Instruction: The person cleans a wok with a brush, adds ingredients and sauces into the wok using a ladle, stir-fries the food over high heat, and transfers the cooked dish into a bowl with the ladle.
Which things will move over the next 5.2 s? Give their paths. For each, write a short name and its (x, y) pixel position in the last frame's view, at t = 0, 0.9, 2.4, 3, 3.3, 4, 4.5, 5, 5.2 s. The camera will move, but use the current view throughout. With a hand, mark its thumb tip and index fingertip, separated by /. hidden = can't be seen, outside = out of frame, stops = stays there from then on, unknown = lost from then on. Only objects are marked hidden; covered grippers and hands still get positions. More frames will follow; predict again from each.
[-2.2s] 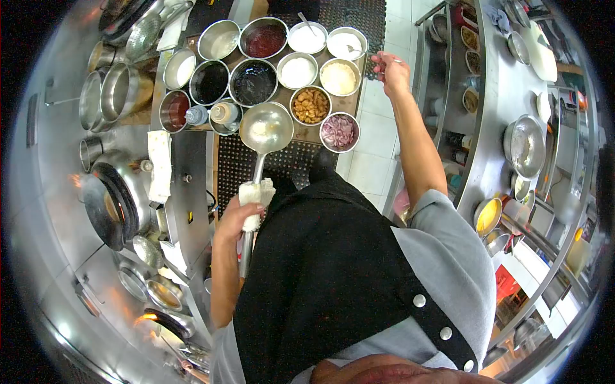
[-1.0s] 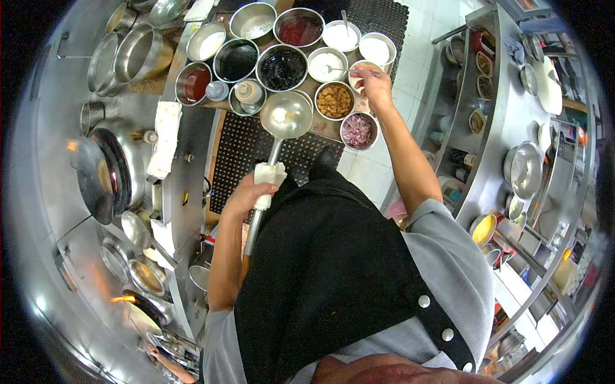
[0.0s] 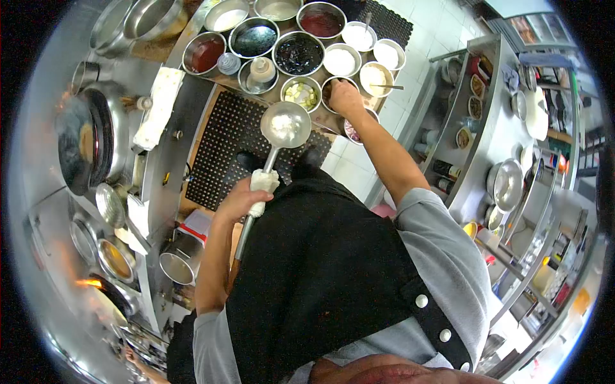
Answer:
long steel ladle with wooden handle: (268, 166) (248, 175) (251, 179) (116, 166) (93, 158) (76, 161) (83, 182) (119, 174) (150, 159)
white hand cloth: (262, 186) (245, 180) (251, 180) (119, 164) (100, 191) (87, 190) (81, 175) (118, 176) (152, 166)
squeeze bottle with beige cap: (261, 71) (261, 71) (261, 71) (261, 71) (261, 71) (261, 71) (261, 71) (256, 68) (247, 67)
golden garlic pieces: (334, 92) (283, 135) (274, 126) (112, 98) (88, 134) (87, 148) stops
left hand: (270, 194)/(272, 180) (250, 189)/(255, 180) (257, 187)/(262, 177) (114, 162)/(126, 153) (91, 186)/(95, 179) (81, 186)/(84, 183) (80, 169)/(84, 167) (116, 179)/(128, 179) (147, 170)/(160, 169)
right hand: (334, 90)/(334, 85) (291, 108)/(290, 106) (279, 110)/(275, 105) (136, 202)/(137, 192) (108, 169)/(107, 160) (89, 172)/(88, 166) (96, 184)/(104, 185) (241, 75)/(262, 52) (237, 75)/(250, 52)

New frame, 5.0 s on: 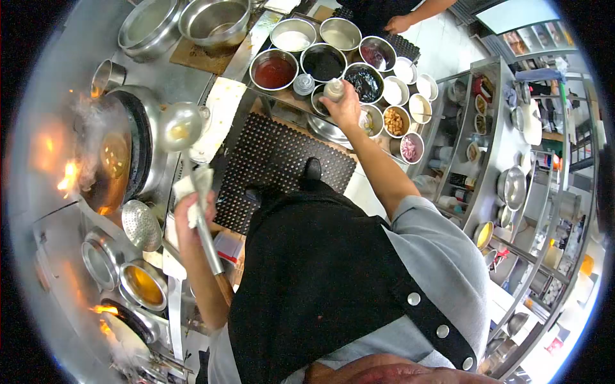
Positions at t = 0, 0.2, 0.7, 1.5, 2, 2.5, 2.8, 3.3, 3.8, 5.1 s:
long steel ladle with wooden handle: (195, 187) (242, 172) (258, 181) (235, 189) (218, 180) (209, 168) (205, 171) (202, 189) (204, 192) (124, 148)
white hand cloth: (193, 189) (245, 179) (259, 182) (236, 192) (218, 191) (210, 181) (206, 178) (202, 189) (205, 194) (135, 172)
squeeze bottle with beige cap: (333, 93) (326, 90) (317, 140) (305, 135) (318, 101) (301, 103) stops
dark sauce squeeze bottle with grey cap: (304, 85) (304, 85) (304, 85) (304, 85) (304, 85) (299, 89) (299, 96) (248, 148) (252, 151) hidden
left hand: (192, 193)/(206, 193) (242, 183)/(252, 184) (267, 185)/(269, 178) (238, 199)/(243, 199) (219, 196)/(225, 197) (210, 184)/(217, 184) (208, 182)/(213, 182) (207, 194)/(211, 191) (210, 199)/(215, 195) (125, 169)/(134, 160)
right hand: (323, 98)/(344, 79) (320, 97)/(334, 78) (304, 141)/(302, 120) (305, 135)/(319, 113) (323, 101)/(338, 86) (284, 90)/(307, 78) (280, 100)/(301, 84) (242, 163)/(252, 141) (244, 167)/(255, 145) (143, 163)/(144, 158)

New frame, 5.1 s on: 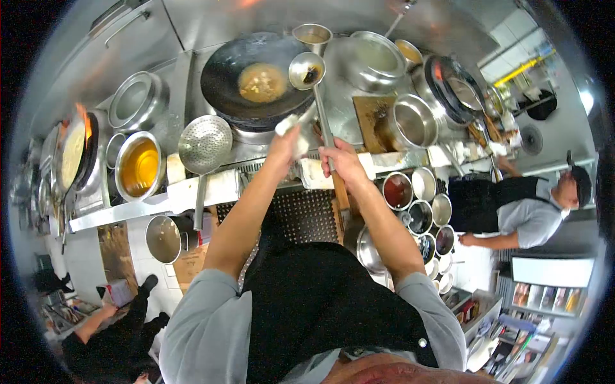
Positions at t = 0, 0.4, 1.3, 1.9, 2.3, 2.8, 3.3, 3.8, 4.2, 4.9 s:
long steel ladle with wooden handle: (323, 120) (285, 104) (282, 83) (299, 124) (291, 136) (229, 251) (279, 134) (306, 110) (315, 108) (292, 127)
white hand cloth: (293, 133) (236, 131) (241, 122) (237, 283) outside outside outside (152, 234) (234, 62) (158, 222)
steel ingredient bowl: hidden hidden hidden hidden outside outside outside (161, 207) (245, 84) (175, 187)
fried tofu pieces: hidden hidden hidden hidden outside outside outside (166, 206) (239, 92) (260, 84)
left hand: (295, 122)/(301, 127) (223, 116)/(237, 122) (241, 112)/(244, 117) (240, 279)/(239, 277) outside outside outside (157, 235)/(149, 227) (227, 69)/(222, 60) (170, 213)/(160, 209)
right hand: (321, 147)/(320, 143) (284, 123)/(288, 114) (289, 107)/(289, 93) (323, 161)/(319, 141) (308, 162)/(303, 145) (247, 259)/(254, 254) (288, 150)/(285, 137) (323, 143)/(322, 120) (337, 146)/(335, 121) (315, 166)/(313, 143)

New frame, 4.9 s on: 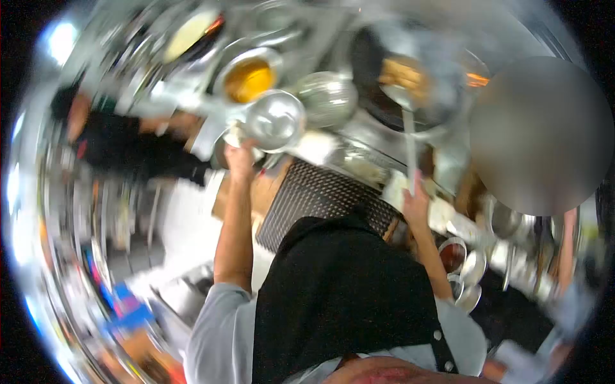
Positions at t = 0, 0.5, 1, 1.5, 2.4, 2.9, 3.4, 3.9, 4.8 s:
long steel ladle with wooden handle: (410, 139) (405, 137) (410, 124) (416, 141) (383, 128) (377, 177) (384, 198) (386, 207) (433, 138)
white hand cloth: (238, 140) (210, 352) (240, 367) (232, 236) (399, 147) (384, 186) (387, 197) (391, 212) (396, 141)
dark sauce squeeze bottle with grey cap: hidden hidden hidden hidden (436, 282) (433, 280) (409, 239) (421, 252) hidden
steel ingredient bowl: (274, 121) (191, 342) (218, 366) hidden hidden hidden hidden hidden hidden
left hand: (254, 139)/(247, 130) (207, 346)/(206, 347) (235, 366)/(235, 369) (234, 233)/(239, 228) (403, 148)/(397, 155) (384, 190)/(376, 189) (387, 206)/(383, 205) (392, 219)/(387, 219) (404, 130)/(408, 140)
right hand: (406, 187)/(418, 166) (383, 182)/(395, 161) (392, 169)/(396, 148) (392, 178)/(400, 164) (432, 272)/(438, 291) (436, 269)/(441, 286) (399, 241)/(416, 245) (413, 253)/(433, 257) (420, 172)/(423, 164)

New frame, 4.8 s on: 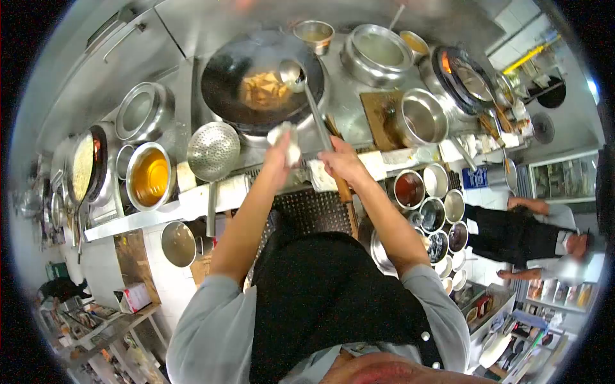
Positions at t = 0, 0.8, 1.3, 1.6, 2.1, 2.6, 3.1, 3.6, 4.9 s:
long steel ladle with wooden handle: (316, 115) (295, 107) (296, 113) (315, 94) (272, 139) (310, 89) (290, 112) (290, 112) (285, 139)
white hand cloth: (285, 142) (238, 152) (237, 156) (234, 137) (214, 153) (237, 136) (241, 129) hidden (245, 128)
large black wok: (261, 82) (262, 92) (264, 95) (269, 89) (259, 109) (273, 90) (266, 94) (259, 106) (269, 77)
fried tofu pieces: (264, 89) (263, 72) (261, 76) (258, 86) (231, 116) (265, 92) stops
left hand: (285, 128)/(295, 133) (243, 148)/(243, 145) (244, 148)/(243, 146) (238, 129)/(238, 130) (221, 144)/(220, 147) (243, 128)/(240, 131) (241, 119)/(245, 124) (255, 268)/(249, 266) (246, 117)/(250, 120)
right hand: (320, 151)/(319, 142) (306, 148)/(308, 121) (312, 156)/(313, 126) (317, 133)/(325, 109) (271, 138)/(262, 138) (303, 137)/(311, 109) (334, 100)/(335, 91) (378, 55)/(384, 51) (304, 168)/(305, 146)

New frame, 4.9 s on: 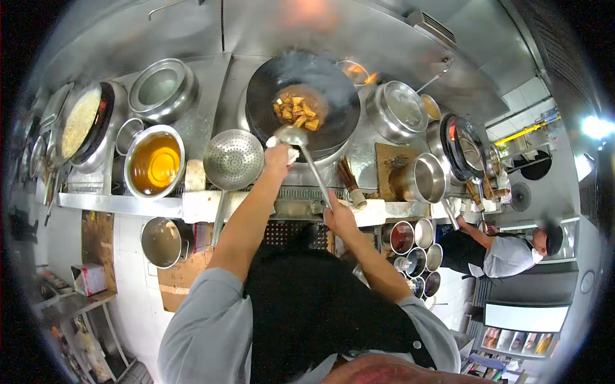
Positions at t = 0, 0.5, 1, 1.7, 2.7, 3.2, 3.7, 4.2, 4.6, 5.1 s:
long steel ladle with wooden handle: (313, 171) (322, 176) (336, 155) (411, 128) (398, 136) (385, 189) (427, 241) (429, 259) (429, 258) (430, 252)
white hand cloth: (283, 149) (276, 166) (275, 173) (290, 180) (262, 190) (279, 208) (372, 239) (421, 218) stops
large black wok: (303, 103) (302, 120) (296, 125) (305, 108) stops
left hand: (288, 140)/(289, 143) (284, 160)/(283, 160) (282, 166)/(280, 165) (294, 171)/(292, 173) (274, 198)/(266, 185) (285, 221)/(281, 207) (381, 243)/(377, 229) (421, 224)/(418, 216) stops
right hand: (329, 203)/(334, 183) (341, 217)/(341, 194) (350, 195)/(356, 176) (404, 129)/(410, 127) (403, 143)/(398, 138) (379, 214)/(386, 202) (422, 277)/(431, 265) (426, 279)/(432, 270) (428, 276)/(432, 268) (428, 272)/(432, 265)

